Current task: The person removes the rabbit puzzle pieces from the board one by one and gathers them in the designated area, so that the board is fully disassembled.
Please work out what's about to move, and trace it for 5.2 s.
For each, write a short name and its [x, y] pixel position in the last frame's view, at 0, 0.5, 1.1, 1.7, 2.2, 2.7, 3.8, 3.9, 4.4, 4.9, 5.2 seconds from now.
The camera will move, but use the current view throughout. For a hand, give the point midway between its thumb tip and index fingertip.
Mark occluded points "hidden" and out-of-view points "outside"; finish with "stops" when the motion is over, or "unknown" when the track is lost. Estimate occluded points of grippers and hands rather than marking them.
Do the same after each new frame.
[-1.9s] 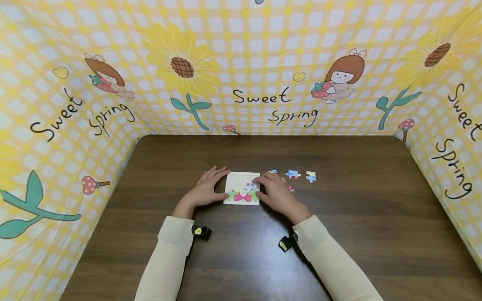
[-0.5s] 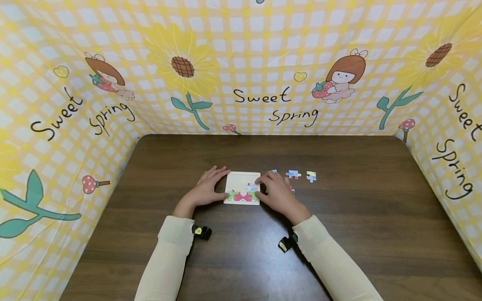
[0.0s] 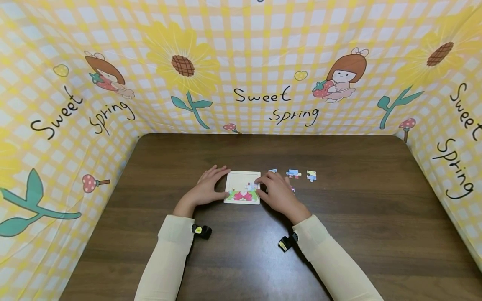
light blue and white puzzle piece: [252, 186] [252, 187] [253, 187] [252, 187] [248, 191] [248, 191] [250, 191] [251, 191] [274, 198] [301, 193] [306, 194]
right hand: [247, 187] [247, 187] [246, 189] [247, 188] [245, 189] [242, 194] [244, 192] [246, 192] [269, 197] [296, 194] [300, 194]

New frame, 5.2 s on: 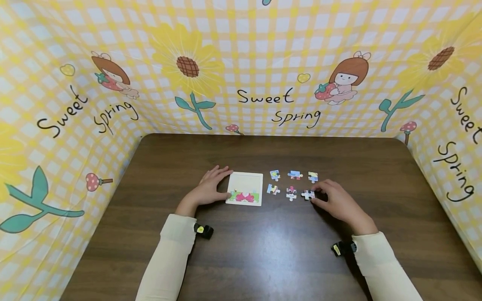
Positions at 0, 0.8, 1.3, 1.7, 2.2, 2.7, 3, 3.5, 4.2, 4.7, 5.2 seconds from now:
right hand: [302, 195] [303, 195] [303, 194] [303, 192] [293, 188] [264, 184] [246, 186] [230, 194] stops

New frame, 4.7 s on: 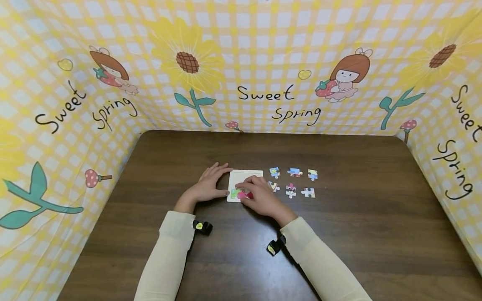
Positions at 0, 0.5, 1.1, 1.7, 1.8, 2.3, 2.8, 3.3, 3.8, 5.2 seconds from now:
green corner puzzle piece: [236, 194] [236, 194] [236, 194] [236, 194] [236, 194] [236, 194] [235, 194] [236, 194] [236, 194] [257, 205]
right hand: [230, 191] [231, 190] [232, 190] [232, 189] [232, 189] [232, 189] [231, 189] [231, 189] [231, 189] [251, 200]

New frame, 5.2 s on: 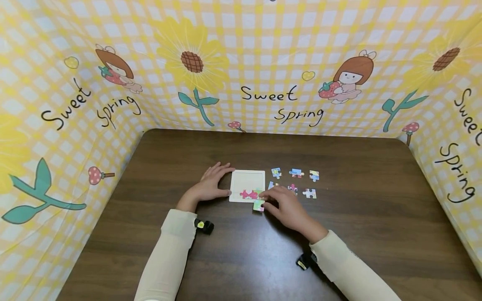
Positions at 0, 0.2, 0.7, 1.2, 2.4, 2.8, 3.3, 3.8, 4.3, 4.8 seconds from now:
green corner puzzle piece: [259, 205] [267, 208] [272, 209] stops
right hand: [253, 200] [260, 203] [266, 204] [266, 204] [266, 203] [263, 199] [249, 189] [242, 188] [244, 191] [245, 193]

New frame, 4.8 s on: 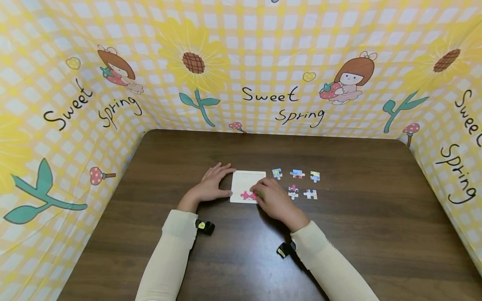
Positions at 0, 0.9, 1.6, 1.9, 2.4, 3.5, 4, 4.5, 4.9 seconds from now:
pink puzzle piece: [248, 196] [248, 195] [249, 195] [248, 195] [248, 195] [264, 198] [287, 207] [291, 210] [292, 211]
right hand: [245, 193] [246, 193] [245, 193] [245, 193] [245, 193] [262, 196] [283, 205] [286, 207] [286, 208]

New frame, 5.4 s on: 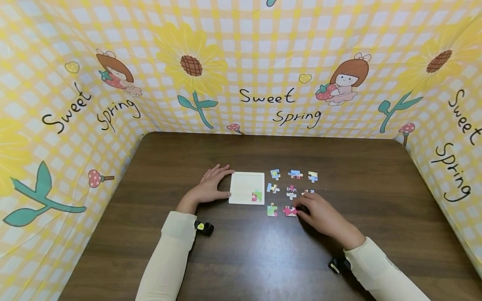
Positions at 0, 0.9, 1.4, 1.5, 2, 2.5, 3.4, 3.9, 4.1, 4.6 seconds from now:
right hand: [286, 209] [270, 197] [252, 191] [250, 191] [250, 194] [248, 195] [249, 195] [250, 194] stops

